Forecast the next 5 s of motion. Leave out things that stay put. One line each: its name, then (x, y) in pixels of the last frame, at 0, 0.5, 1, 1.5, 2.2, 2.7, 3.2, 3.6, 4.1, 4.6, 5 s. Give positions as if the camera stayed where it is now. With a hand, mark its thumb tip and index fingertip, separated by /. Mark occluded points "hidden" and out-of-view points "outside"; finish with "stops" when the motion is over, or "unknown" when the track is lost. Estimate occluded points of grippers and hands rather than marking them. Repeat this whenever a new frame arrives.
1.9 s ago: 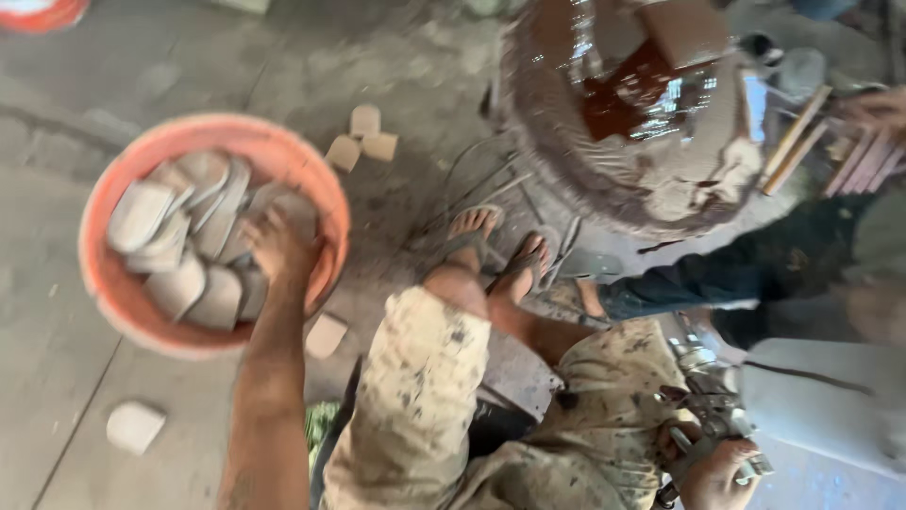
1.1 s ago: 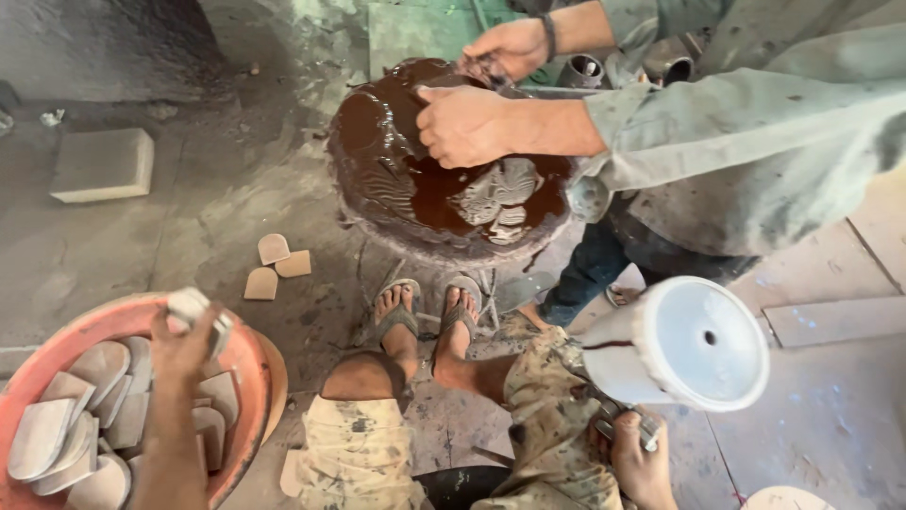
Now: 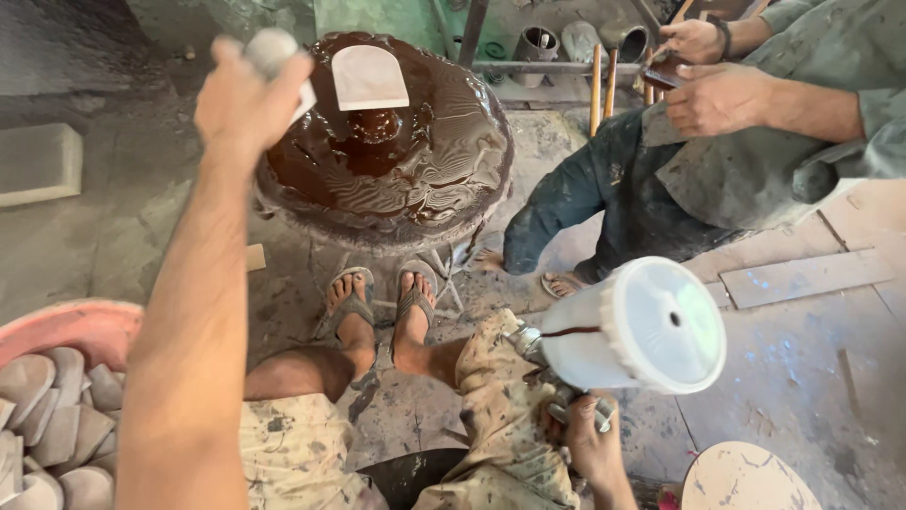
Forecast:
paint spray gun with white cup: (595, 340) (766, 339) (792, 348) (795, 380) (805, 357) (730, 301) (697, 166) (649, 117) (606, 329) (581, 380) (577, 384)
round turntable coated in brown paint: (382, 149) (372, 158) (360, 161) (363, 167) (369, 166) (369, 166) (368, 161) stops
arch-shaped wooden tile: (280, 68) (212, 233) (306, 358) (363, 395) (261, 363) (351, 387) (404, 368) (400, 367) (201, 310) (162, 296) (193, 227)
left hand: (303, 65)/(235, 54) (258, 200)/(218, 183) (366, 340)/(310, 281) (406, 390)/(375, 293) (329, 348)/(282, 278) (381, 393)/(360, 318) (430, 384)/(406, 310) (429, 385)/(409, 309) (244, 276)/(246, 266) (237, 289)/(170, 257) (241, 247)/(199, 213)
right hand: (584, 393)/(568, 420) (747, 421)/(658, 413) (773, 433)/(679, 399) (780, 483)/(682, 442) (795, 455)/(699, 415) (724, 405)/(633, 391) (697, 282)/(628, 286) (639, 221)/(581, 232) (588, 391)/(564, 414) (561, 436)/(539, 458) (562, 440)/(544, 456)

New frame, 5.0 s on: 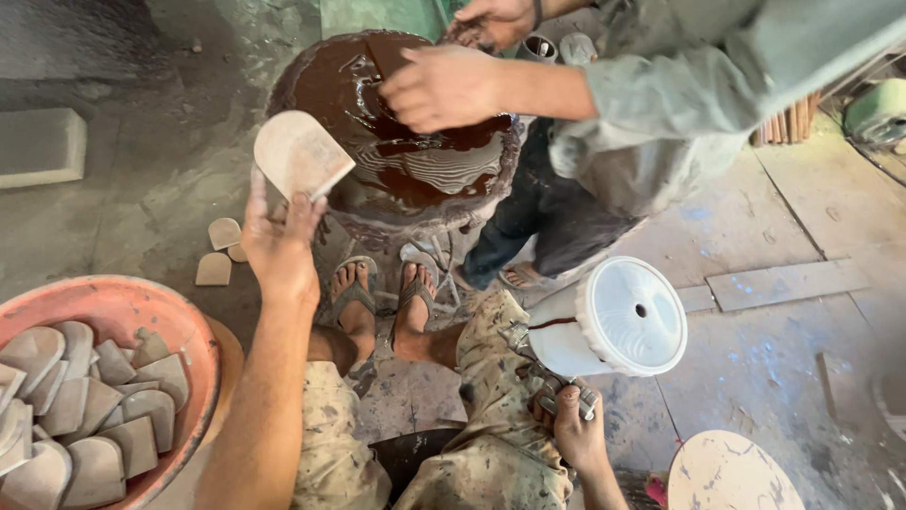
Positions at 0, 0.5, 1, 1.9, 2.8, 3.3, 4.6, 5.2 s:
paint spray gun with white cup: (580, 337) (578, 339) (580, 341) (758, 274) (762, 290) (768, 305) (727, 175) (655, 251)
round turntable coated in brown paint: (396, 137) (396, 137) (396, 137) (398, 135) (382, 136) (370, 144) (382, 142) (390, 132)
arch-shaped wooden tile: (302, 156) (303, 68) (412, 52) (389, 81) (389, 81) (389, 81) (389, 81) hidden
left hand: (302, 196)/(262, 166) (293, 100)/(267, 77) (395, 67)/(379, 49) (310, 143)/(286, 150) (418, 284)/(359, 225) (461, 304)/(455, 255) (437, 317)/(413, 255) (386, 271)/(349, 221)
right hand: (567, 383)/(549, 401) (569, 386)/(557, 401) (568, 385)/(550, 399) (741, 336)/(667, 343) (751, 367)/(669, 371) (771, 384)/(669, 371) (724, 254)/(638, 262) (672, 281)/(618, 254)

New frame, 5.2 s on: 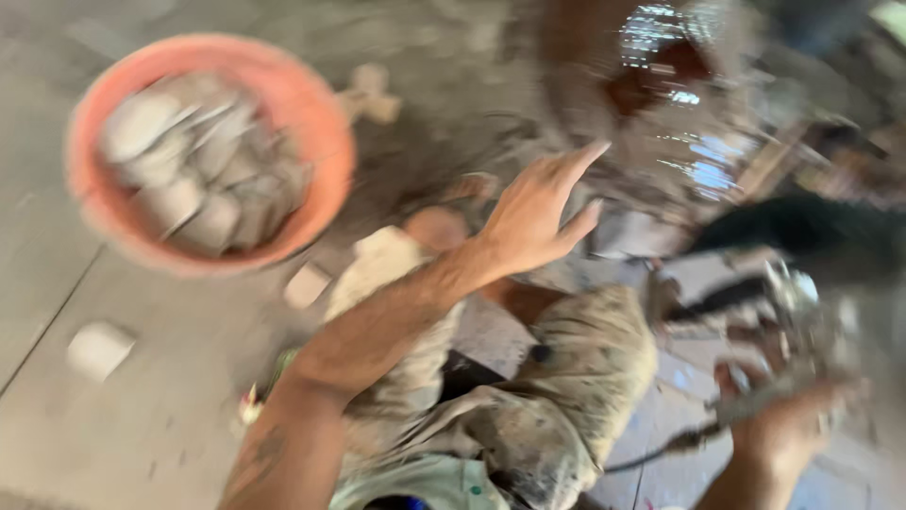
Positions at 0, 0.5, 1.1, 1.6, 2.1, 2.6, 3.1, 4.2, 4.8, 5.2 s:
paint spray gun with white cup: (842, 347) (724, 340) (713, 338) (717, 359) (683, 365) (670, 364) (675, 361) (865, 439) outside outside
round turntable coated in brown paint: (658, 92) (658, 92) (658, 92) (658, 92) (658, 92) (658, 92) (658, 92) (634, 91) (651, 90) (638, 86)
arch-shaped wooden tile: hidden hidden hidden outside (788, 1) (759, 53) (747, 58) (704, 30) stops
arch-shaped wooden tile: hidden hidden hidden outside outside (689, 19) (703, 15) (487, 108) (536, 254) (494, 187)
left hand: (590, 212)/(593, 147) (210, 165)/(166, 142) (184, 88)/(143, 42) outside (603, 40)/outside (690, 16)/(666, 7) (694, 16)/(654, 14) (497, 25)/(506, 37) (568, 187)/(575, 177) (515, 112)/(513, 97)
right hand: (853, 385)/(785, 325) (716, 362)/(664, 322) (704, 374)/(654, 328) (683, 400)/(622, 369) (646, 400)/(609, 393) (639, 397)/(608, 389) (644, 394)/(606, 390) (807, 471)/(723, 415) (849, 481)/(751, 435) (871, 480)/(772, 432)

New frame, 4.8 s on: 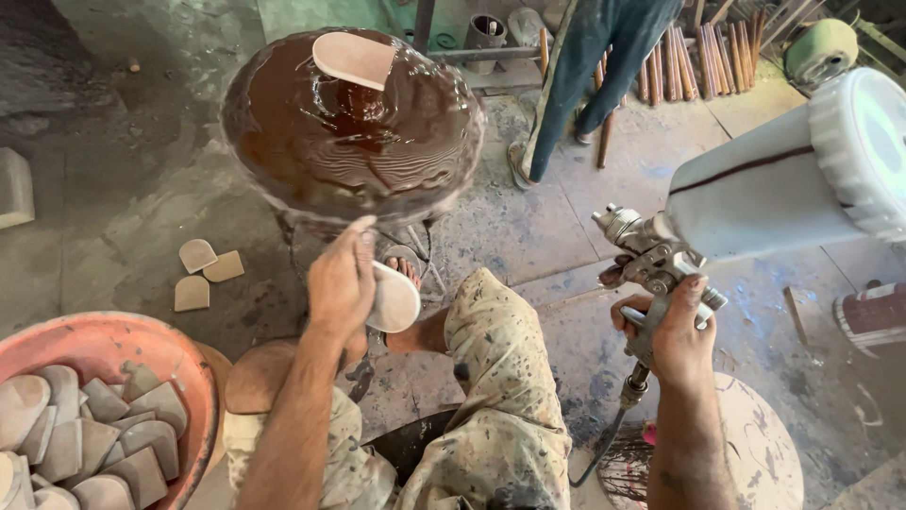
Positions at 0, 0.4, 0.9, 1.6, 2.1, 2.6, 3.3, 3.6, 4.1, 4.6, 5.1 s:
paint spray gun with white cup: (715, 213) (698, 197) (685, 201) (694, 208) (691, 198) (680, 130) (664, 71) (671, 82) (718, 249) (662, 238) (329, 155)
round turntable coated in brown paint: (354, 130) (350, 132) (343, 126) (335, 133) (343, 133) (338, 130) (335, 130) (335, 133) (353, 150) stops
arch-shaped wooden tile: (389, 297) (318, 276) (405, 301) (360, 298) (443, 298) (440, 290) (436, 317) (440, 325) (497, 392) (462, 385) (347, 300)
left hand: (364, 234)/(370, 221) (279, 216)/(274, 204) (404, 244)/(381, 236) (350, 240)/(332, 230) (461, 253)/(434, 244) (434, 236)/(421, 249) (434, 246)/(435, 247) (440, 255)/(440, 256) (530, 333)/(528, 263) (500, 346)/(491, 276) (296, 234)/(299, 213)
right hand: (701, 275)/(638, 293) (694, 268)/(635, 284) (696, 274)/(629, 297) (694, 280)/(633, 295) (699, 263)/(634, 292) (681, 206)/(620, 228) (674, 133)/(616, 167) (690, 154)/(635, 183) (727, 322)/(611, 303) (683, 312)/(570, 301) (380, 218)/(386, 230)

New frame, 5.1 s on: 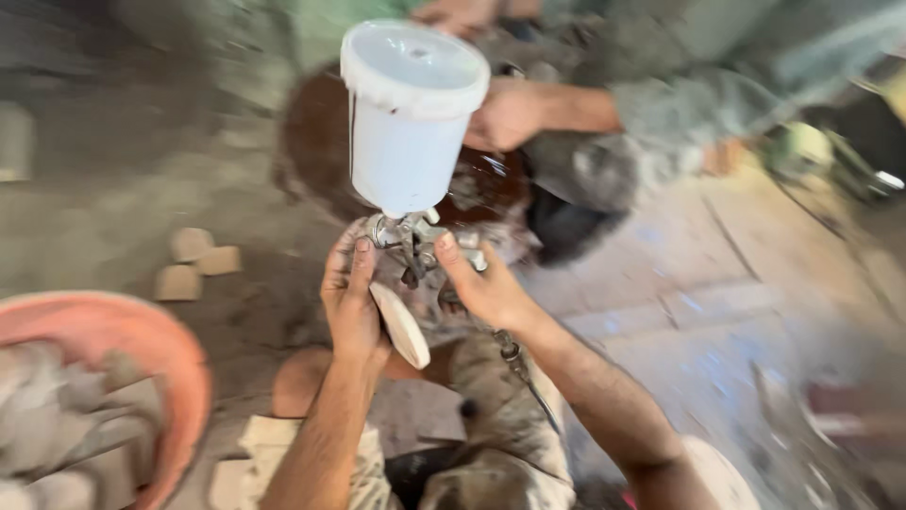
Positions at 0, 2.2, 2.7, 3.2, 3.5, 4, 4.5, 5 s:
paint spray gun with white cup: (406, 170) hidden hidden (426, 335) (374, 284) (387, 280) (383, 319) (483, 365)
arch-shaped wooden tile: (401, 326) hidden hidden (424, 390) (402, 398) (412, 387) (419, 435) (484, 490)
thin wooden toothpick: hidden hidden hidden hidden hidden hidden (544, 502) (622, 356)
right hand: (446, 243)/(440, 256) outside outside outside outside outside (560, 491)/(547, 461) (669, 342)/(665, 328)

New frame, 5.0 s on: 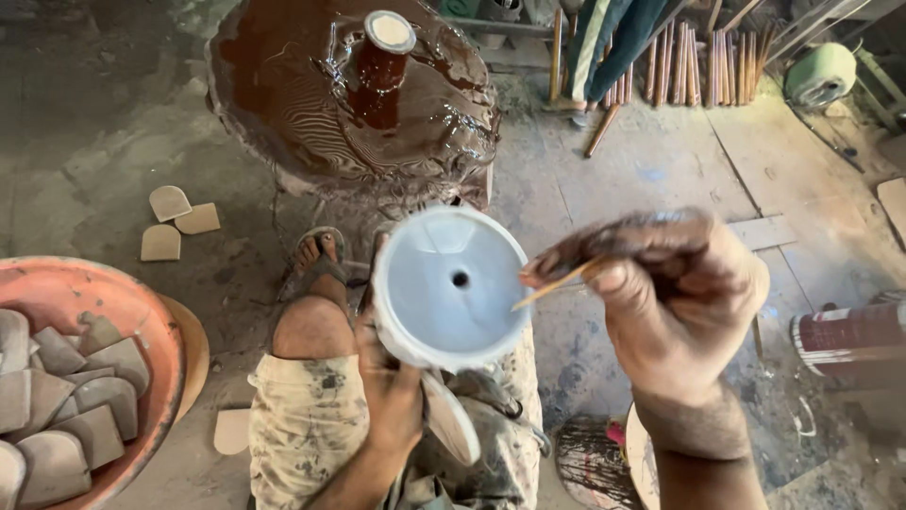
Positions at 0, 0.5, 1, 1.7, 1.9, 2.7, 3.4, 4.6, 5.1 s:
paint spray gun with white cup: (450, 305) (463, 353) (458, 338) (448, 309) (451, 307) (448, 303) (452, 273) (471, 311) (552, 268)
arch-shaped wooden tile: (450, 421) (462, 443) (453, 425) (448, 415) (449, 414) (447, 410) (453, 398) (461, 427) (422, 453)
thin wooden toothpick: (555, 285) (507, 291) (503, 266) (499, 238) (481, 257) hidden hidden hidden hidden
left hand: (421, 336)/(392, 300) (436, 355)/(404, 311) (434, 345)/(406, 305) (424, 337)/(396, 299) (427, 336)/(397, 298) (422, 336)/(383, 276) (431, 320)/(408, 288) (454, 343)/(421, 287) (398, 392)/(412, 406)
right hand: (602, 268)/(601, 255) (542, 277)/(545, 264) (505, 293)/(486, 270) (543, 215)/(533, 201) (511, 242)/(507, 226) (477, 267)/(479, 248) (574, 421)/(593, 429) (470, 392)/(459, 374) (514, 330)/(506, 325)

